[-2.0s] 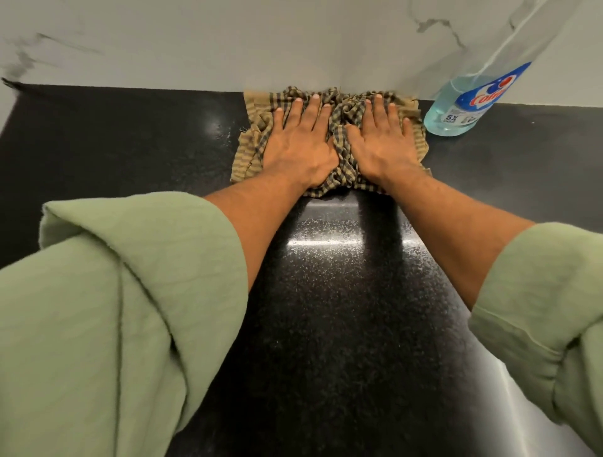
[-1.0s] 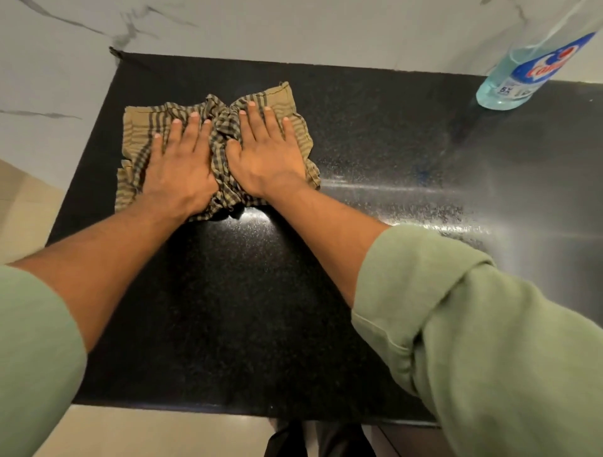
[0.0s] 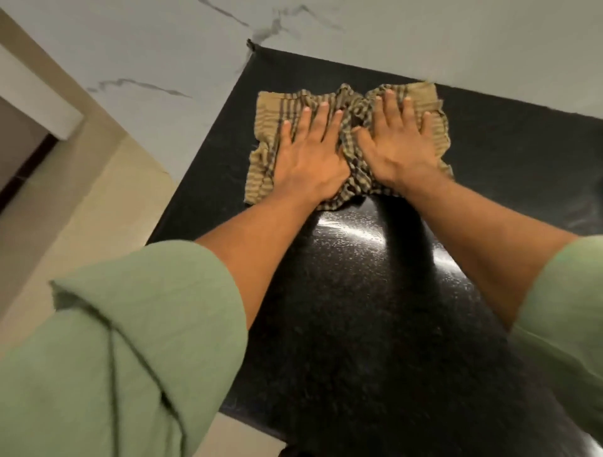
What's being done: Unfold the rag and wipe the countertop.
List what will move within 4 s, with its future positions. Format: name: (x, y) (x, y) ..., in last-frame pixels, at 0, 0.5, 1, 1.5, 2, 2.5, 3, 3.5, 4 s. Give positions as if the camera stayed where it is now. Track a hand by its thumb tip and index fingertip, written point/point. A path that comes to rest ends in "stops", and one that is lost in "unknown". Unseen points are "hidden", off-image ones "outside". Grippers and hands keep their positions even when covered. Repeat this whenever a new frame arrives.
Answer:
tan and black checkered rag: (349, 146) (280, 248) (240, 195) (261, 111) (308, 117) (465, 164) (359, 230) (295, 313) (303, 192)
left hand: (344, 151)/(334, 111) (291, 260)/(257, 210) (255, 196)/(202, 181) (270, 110)/(226, 94) (308, 117)/(278, 85) (464, 172)/(445, 131) (349, 238)/(334, 190) (290, 326)/(278, 265) (294, 194)/(285, 154)
right hand: (360, 127)/(381, 98) (283, 232)/(281, 185) (238, 177)/(214, 154) (257, 89)/(250, 60) (317, 87)/(317, 62) (481, 148)/(497, 118) (372, 222)/(393, 175) (305, 309)/(304, 251) (305, 185)/(314, 149)

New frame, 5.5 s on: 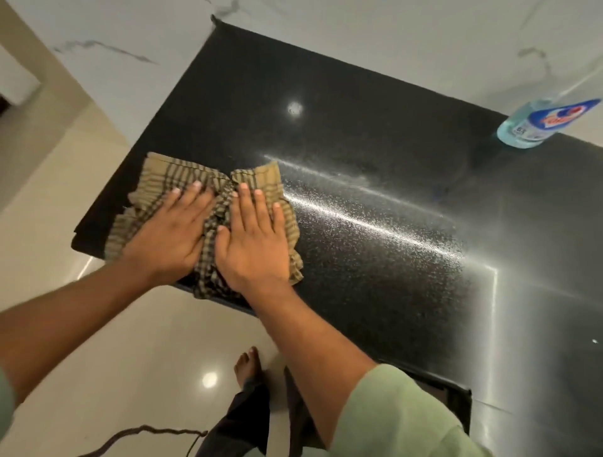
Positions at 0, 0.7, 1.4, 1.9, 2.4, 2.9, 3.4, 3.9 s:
tan and black checkered rag: (213, 229) (356, 258) (363, 278) (402, 211) (371, 267) (408, 183) (321, 225) (414, 184)
left hand: (205, 235)/(210, 196) (355, 254)/(356, 211) (360, 285)/(353, 242) (398, 209)/(395, 177) (363, 272)/(360, 235) (405, 182)/(397, 153) (317, 231)/(300, 203) (412, 183)/(404, 156)
right hand: (224, 226)/(239, 194) (373, 257)/(392, 229) (377, 294)/(405, 259) (416, 215)/(444, 191) (382, 272)/(402, 234) (421, 181)/(445, 159) (333, 224)/(340, 189) (424, 185)/(438, 157)

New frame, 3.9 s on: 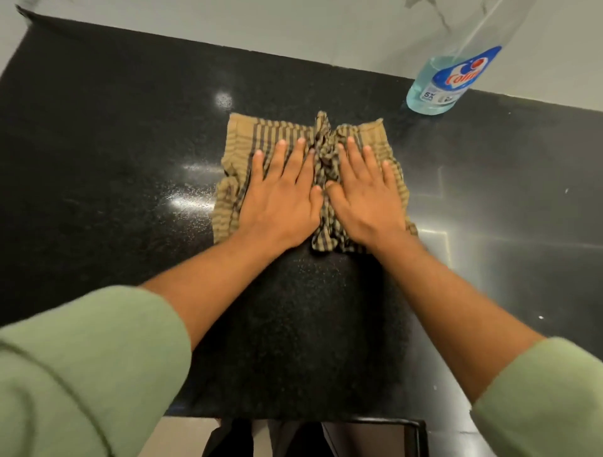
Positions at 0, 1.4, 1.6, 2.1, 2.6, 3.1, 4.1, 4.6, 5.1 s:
tan and black checkered rag: (322, 183) (301, 96) (247, 87) (130, 73) (83, 63) (48, 68) outside outside outside
left hand: (316, 185)/(305, 151) (289, 87)/(287, 60) (236, 78)/(231, 48) (116, 58)/(108, 28) (51, 34)/(35, 19) outside outside outside outside
right hand: (333, 182)/(343, 144) (306, 88)/(331, 65) (252, 79)/(277, 53) (130, 61)/(149, 36) (68, 51)/(69, 26) (24, 59)/(18, 24) outside outside outside

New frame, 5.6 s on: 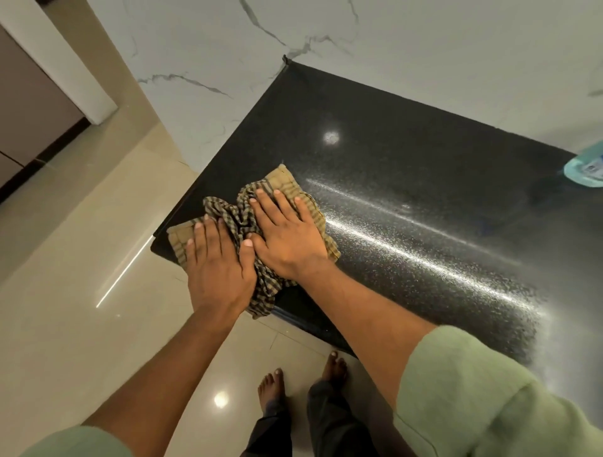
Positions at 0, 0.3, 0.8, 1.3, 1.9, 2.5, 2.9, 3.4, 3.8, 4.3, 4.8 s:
tan and black checkered rag: (250, 237) (330, 272) (451, 318) (474, 325) (476, 262) (444, 198) (346, 214) (398, 192) (395, 177) (393, 175) (397, 163)
left hand: (243, 239)/(216, 219) (331, 265)/(308, 231) (457, 312)/(442, 262) (481, 324)/(464, 281) (481, 260)/(458, 223) (441, 193)/(432, 170) (340, 219)/(322, 198) (397, 195)/(381, 173) (394, 179)/(379, 158) (388, 177)/(378, 155) (397, 158)/(384, 143)
right hand: (252, 231)/(255, 197) (340, 263)/(351, 229) (463, 321)/(483, 288) (482, 325)/(507, 296) (490, 265)/(512, 241) (454, 195)/(476, 177) (352, 213)/(358, 185) (407, 194)/(417, 170) (402, 177)/(415, 154) (403, 175)/(413, 152) (406, 159)/(418, 138)

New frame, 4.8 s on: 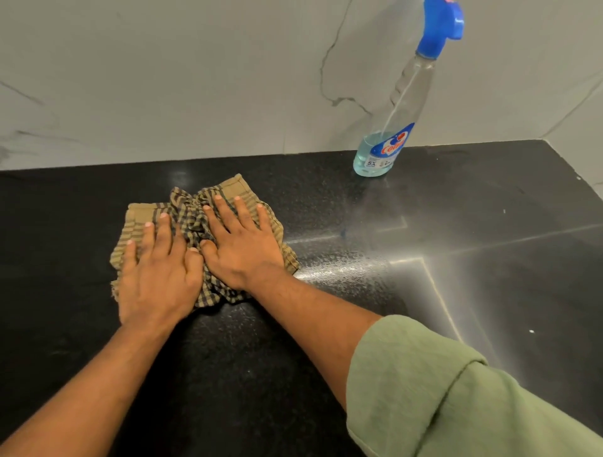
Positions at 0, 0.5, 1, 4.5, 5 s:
tan and black checkered rag: (199, 245) (189, 285) (176, 323) hidden hidden
left hand: (189, 248)/(175, 226) (174, 285)/(169, 249) (156, 350)/(150, 328) unknown
right hand: (204, 238)/(209, 204) (189, 276)/(207, 232) (175, 321)/(215, 290) unknown

